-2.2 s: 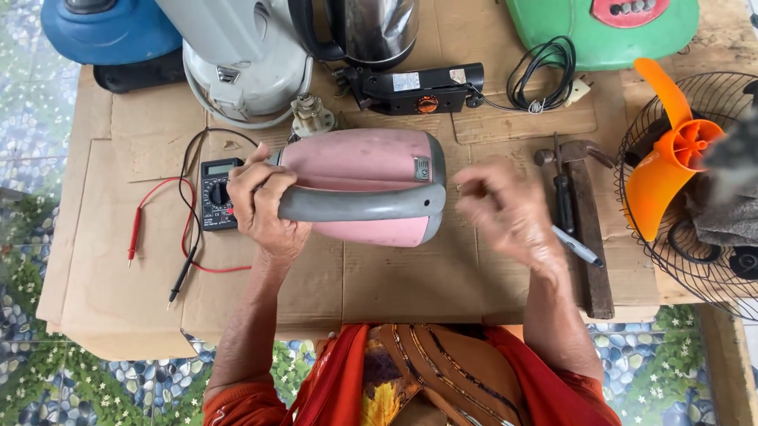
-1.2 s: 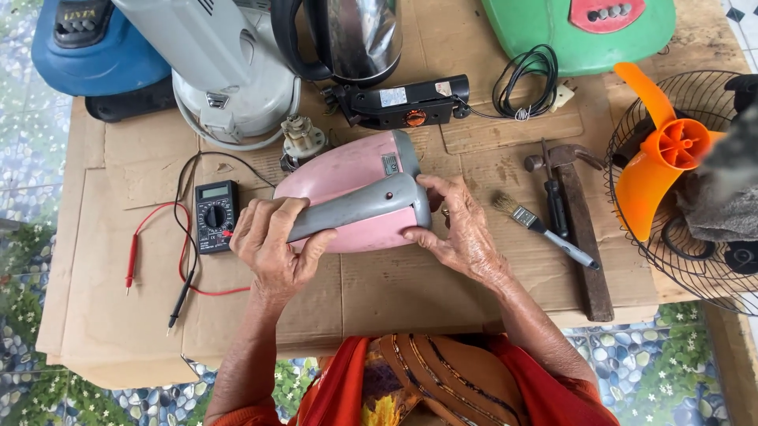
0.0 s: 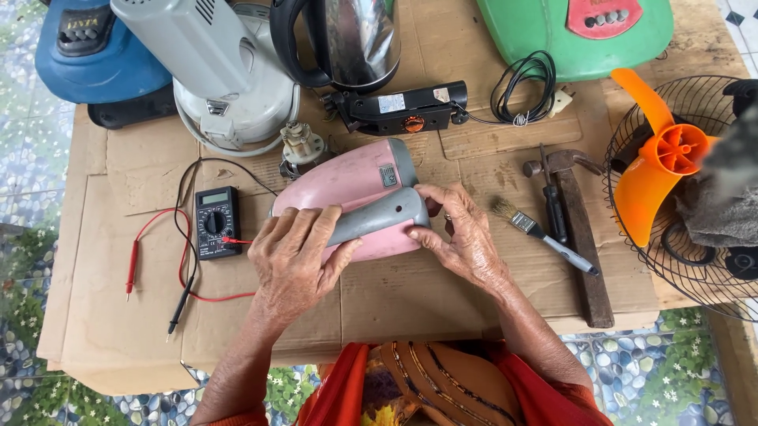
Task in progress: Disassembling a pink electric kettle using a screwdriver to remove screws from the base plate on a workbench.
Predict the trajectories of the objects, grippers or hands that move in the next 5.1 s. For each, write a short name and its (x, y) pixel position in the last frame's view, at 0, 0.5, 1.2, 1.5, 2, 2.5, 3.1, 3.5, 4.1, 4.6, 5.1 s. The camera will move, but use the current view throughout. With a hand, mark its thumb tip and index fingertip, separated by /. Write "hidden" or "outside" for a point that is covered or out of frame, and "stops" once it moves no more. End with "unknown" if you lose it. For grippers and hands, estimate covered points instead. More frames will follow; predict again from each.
pink electric kettle: (351, 201) (350, 205) (352, 209) (355, 210) (356, 210) (353, 212) (354, 210) (357, 197) (375, 182) (396, 165) (394, 162)
left hand: (355, 241)/(339, 212) (368, 260)/(352, 224) (380, 269)/(365, 243) (384, 271)/(369, 246) (386, 269)/(374, 245) (381, 273)/(367, 246) (384, 268)/(368, 236) (378, 223)/(360, 194) (358, 151)/(348, 132) (331, 150)/(328, 133) (287, 164)/(306, 140)
right hand: (412, 232)/(419, 189) (414, 239)/(424, 195) (419, 242)/(439, 205) (424, 242)/(448, 206) (426, 240)/(445, 209) (420, 242)/(442, 207) (420, 238)/(435, 204) (430, 222)/(443, 186) (487, 181)/(488, 169) (500, 174)/(480, 173) (465, 191)/(463, 169)

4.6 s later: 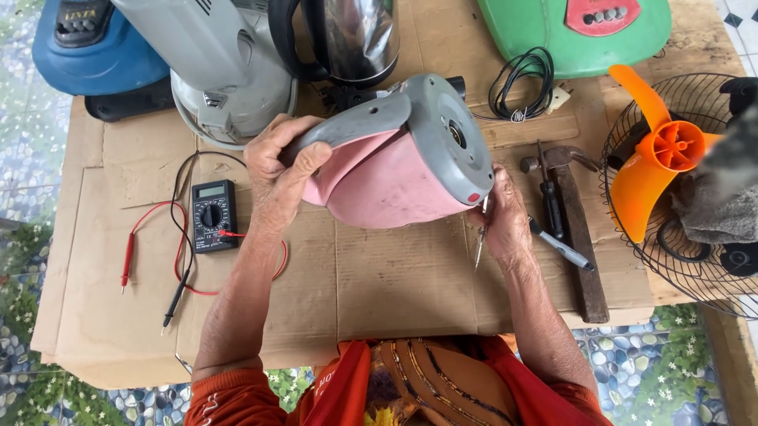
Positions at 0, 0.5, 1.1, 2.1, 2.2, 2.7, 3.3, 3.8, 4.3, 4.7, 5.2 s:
pink electric kettle: (394, 157) (392, 155) (383, 165) (404, 167) (407, 167) (411, 169) (415, 170) (410, 173) (411, 171) (402, 176) (383, 189)
clear-handled tester screwdriver: (482, 231) (464, 232) (457, 246) (508, 215) (512, 222) (513, 239) (497, 238) stops
orange fan blade: (673, 148) (673, 148) (673, 148) (673, 148) (673, 148) (673, 148) (673, 148) (674, 145) (706, 127) (562, 148) (503, 157)
left hand: (329, 141)/(326, 125) (286, 155)/(304, 132) (346, 193)/(330, 129) (372, 184)/(363, 121) (374, 184)/(366, 120) (376, 186)/(368, 119) (373, 180)/(365, 122) (370, 183)/(364, 126) (371, 182)/(364, 128) (359, 190)/(354, 134) (338, 212)/(330, 154)
right hand: (498, 170)/(478, 168) (463, 186)/(461, 164) (442, 198)/(446, 165) (502, 221)/(504, 208) (506, 231)/(511, 220) (496, 252)/(510, 247) (743, 152)/(734, 141) (697, 127)/(697, 130) (728, 101)/(731, 118) (587, 141)/(602, 130) (512, 133)/(530, 140)

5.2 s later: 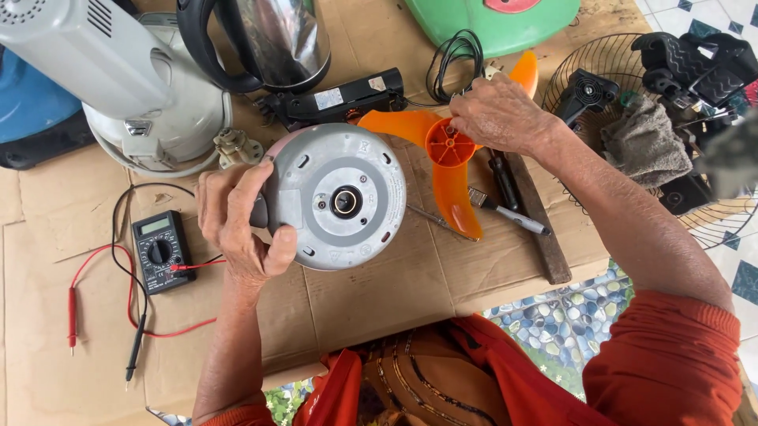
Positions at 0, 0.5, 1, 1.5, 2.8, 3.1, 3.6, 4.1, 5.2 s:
pink electric kettle: (332, 194) (336, 198) (341, 201) (342, 208) (339, 209) (339, 210) (341, 211) (343, 198) (348, 155)
orange fan blade: (450, 142) (444, 133) (444, 132) (444, 170) stops
left hand: (288, 227)/(270, 168) (292, 233)/(275, 174) (302, 241)/(285, 181) (322, 260)/(298, 189) (323, 262)/(302, 193) (325, 260)/(304, 192) (333, 257)/(314, 189) (333, 239)/(311, 168) (314, 163)/(297, 107)
right hand: (454, 117)/(472, 122) (453, 113)/(461, 110) (451, 110)/(463, 106) (445, 148)/(452, 147) (434, 170)/(435, 166) (432, 174)/(433, 166) (432, 172)/(438, 167) (430, 173)/(434, 167) (432, 166)/(436, 166)

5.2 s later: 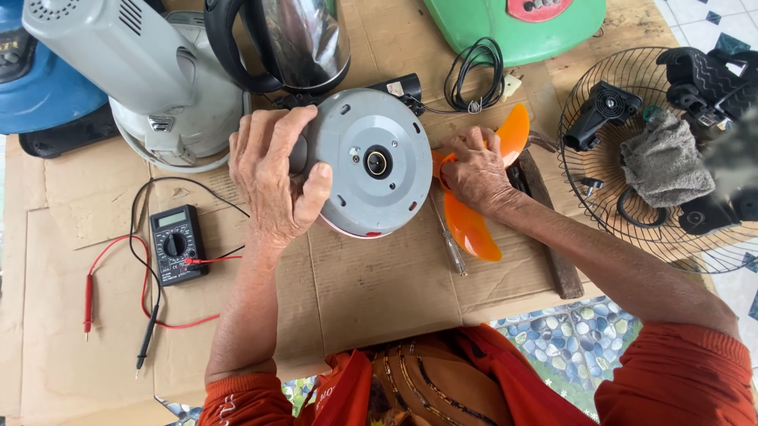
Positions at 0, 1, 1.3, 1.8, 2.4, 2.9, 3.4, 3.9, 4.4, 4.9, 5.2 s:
pink electric kettle: (365, 162) (368, 168) (369, 174) (370, 183) stops
orange fan blade: (461, 178) (458, 179) (458, 179) (459, 180) (461, 178) (461, 178) (463, 180) (471, 182) (478, 182) (562, 108) (641, 79)
left hand: (331, 169)/(318, 113) (340, 182)/(322, 122) (342, 194)/(323, 132) (348, 209)/(325, 142) (348, 215)/(326, 150) (346, 216)/(325, 152) (348, 221)/(326, 156) (347, 226)/(323, 160) (346, 228)/(323, 161) (336, 217)/(316, 160) (335, 211)/(314, 155)
right hand: (446, 174)/(451, 174) (445, 178)/(448, 172) (447, 178)/(448, 174) (455, 173)/(458, 173) (438, 131)/(440, 129) (476, 133)/(467, 133) (496, 173)/(480, 152) (508, 177)/(501, 159) (515, 180)/(508, 158) (594, 136)/(586, 109) (628, 136)/(666, 88)

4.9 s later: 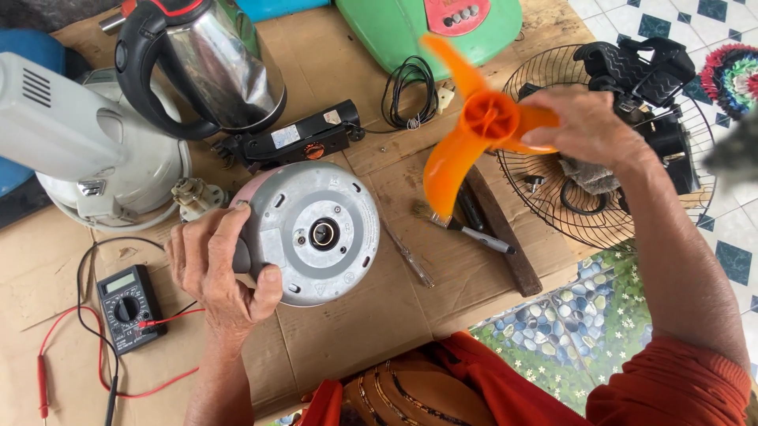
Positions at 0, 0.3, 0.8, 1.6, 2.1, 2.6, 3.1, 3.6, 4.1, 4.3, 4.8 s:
pink electric kettle: (307, 231) (307, 229) (311, 230) (310, 232) (302, 233) (296, 223) stops
orange fan blade: (489, 118) (556, 82) (561, 128) (575, 130) (561, 137) stops
small metal screw: (381, 149) (381, 149) (381, 149) (381, 149) hidden hidden hidden (323, 239) stops
left hand: (271, 269)/(247, 212) (269, 264)/(243, 207) (270, 265)/(246, 208) (273, 269)/(249, 212) (279, 273)/(249, 208) (267, 253)/(241, 190) stops
right hand: (526, 139)/(516, 114) (558, 134)/(584, 84) (557, 169)/(588, 133) (546, 157)/(568, 118) (393, 154)/(389, 149) (384, 155)/(386, 150) (366, 195)/(360, 193) (338, 235)/(331, 232) (334, 238)/(334, 231) (333, 237)/(333, 235) (333, 232)/(331, 227)

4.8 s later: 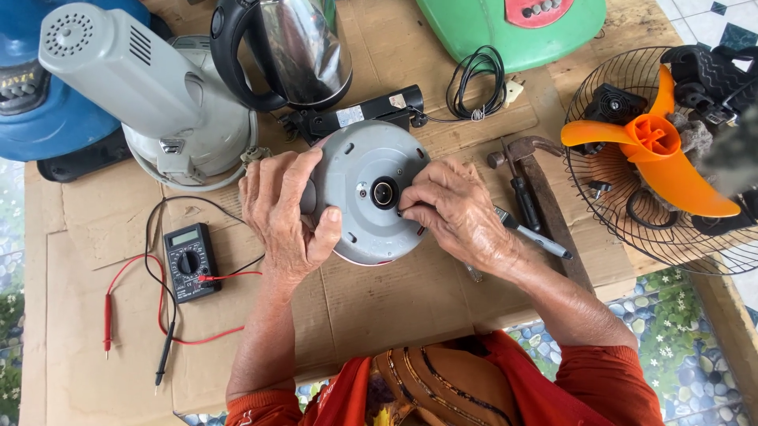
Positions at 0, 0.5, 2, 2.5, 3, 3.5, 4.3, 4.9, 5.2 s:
pink electric kettle: (370, 192) (370, 192) (370, 193) (370, 191) (370, 193) (362, 188) (345, 184) stops
clear-handled tester screwdriver: (474, 273) (474, 273) (474, 273) (474, 273) (474, 273) (456, 246) (491, 194) (393, 167) (394, 167)
small metal screw: (399, 213) (398, 216) hidden (398, 216) (398, 217) (376, 208) stops
left hand: (341, 216)/(320, 152) (340, 214)/(323, 152) (339, 214)/(322, 152) (341, 213)/(322, 151) (341, 212)/(322, 152) (329, 206)/(309, 148) (302, 201)/(283, 151) (293, 207)/(279, 160) (294, 206)/(279, 159)
right hand: (400, 209)/(399, 204) (404, 211)/(399, 210) (397, 212)/(402, 212) (406, 210)/(401, 204) (404, 207)/(405, 205) (471, 258)/(452, 261) (481, 196)/(511, 171) (406, 162)/(445, 93) (405, 162)/(437, 90)

